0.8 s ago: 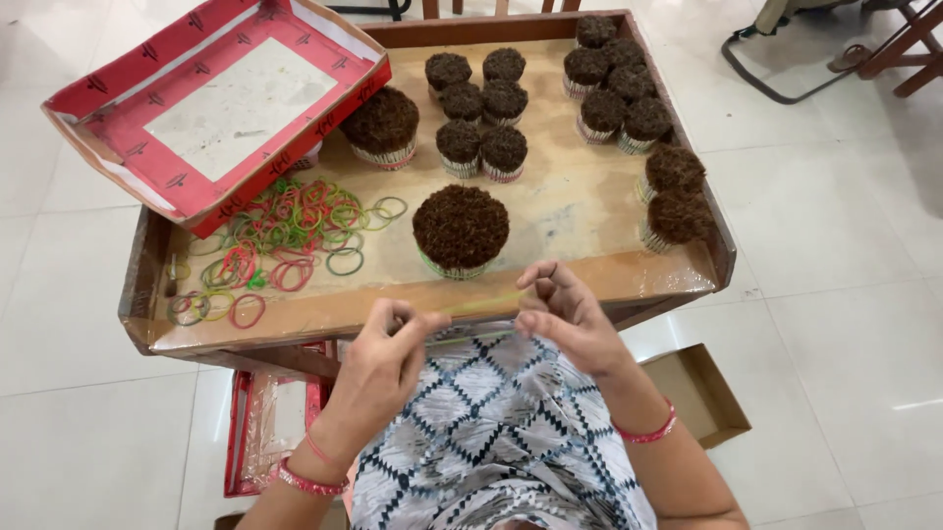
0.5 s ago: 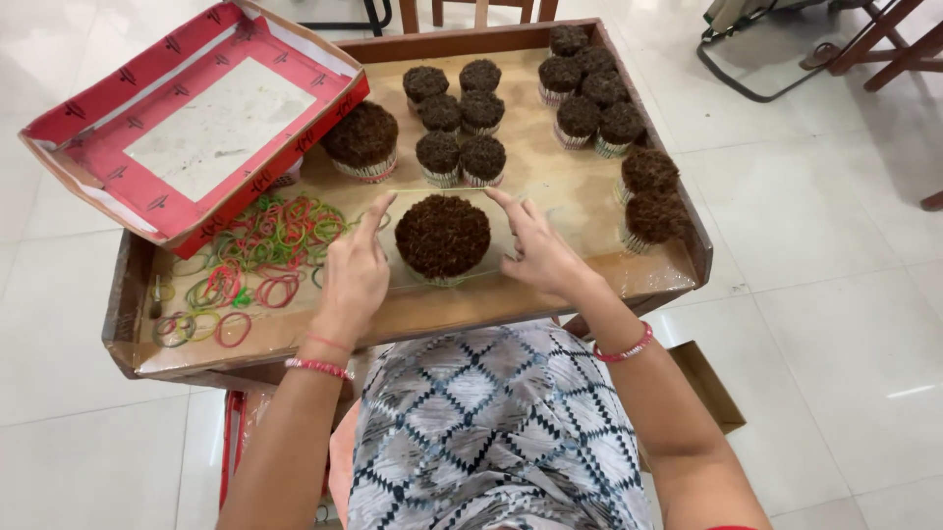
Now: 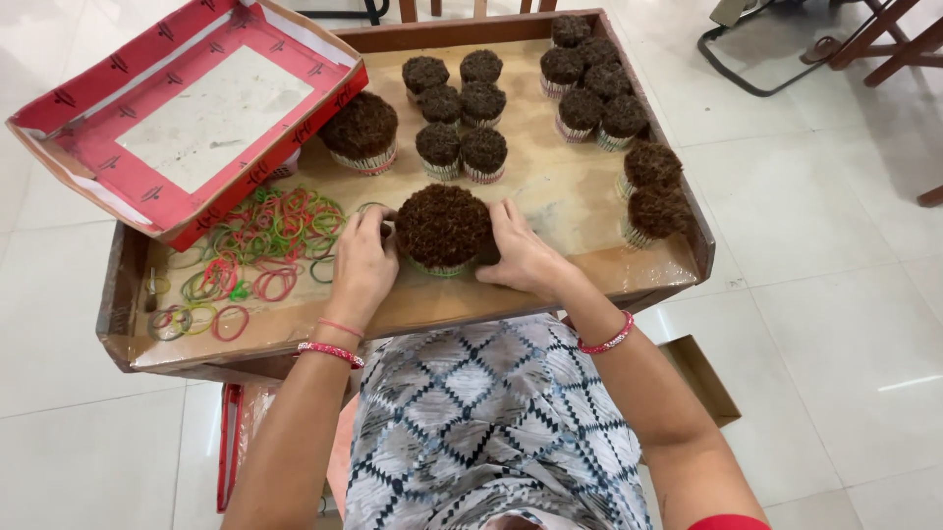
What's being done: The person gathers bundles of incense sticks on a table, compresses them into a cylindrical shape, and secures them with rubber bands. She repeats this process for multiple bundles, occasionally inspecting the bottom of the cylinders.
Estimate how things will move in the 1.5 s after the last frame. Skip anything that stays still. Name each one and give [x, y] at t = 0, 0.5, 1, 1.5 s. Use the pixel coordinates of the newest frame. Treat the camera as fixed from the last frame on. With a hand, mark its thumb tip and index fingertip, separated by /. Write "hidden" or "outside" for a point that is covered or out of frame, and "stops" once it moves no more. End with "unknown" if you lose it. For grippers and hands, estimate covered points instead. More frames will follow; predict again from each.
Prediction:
left hand: [383, 236]/[388, 211] [435, 270]/[396, 177] [436, 272]/[411, 172] [408, 202]/[395, 176]
right hand: [481, 274]/[489, 204] [452, 278]/[476, 165] [445, 280]/[475, 166] [437, 296]/[488, 193]

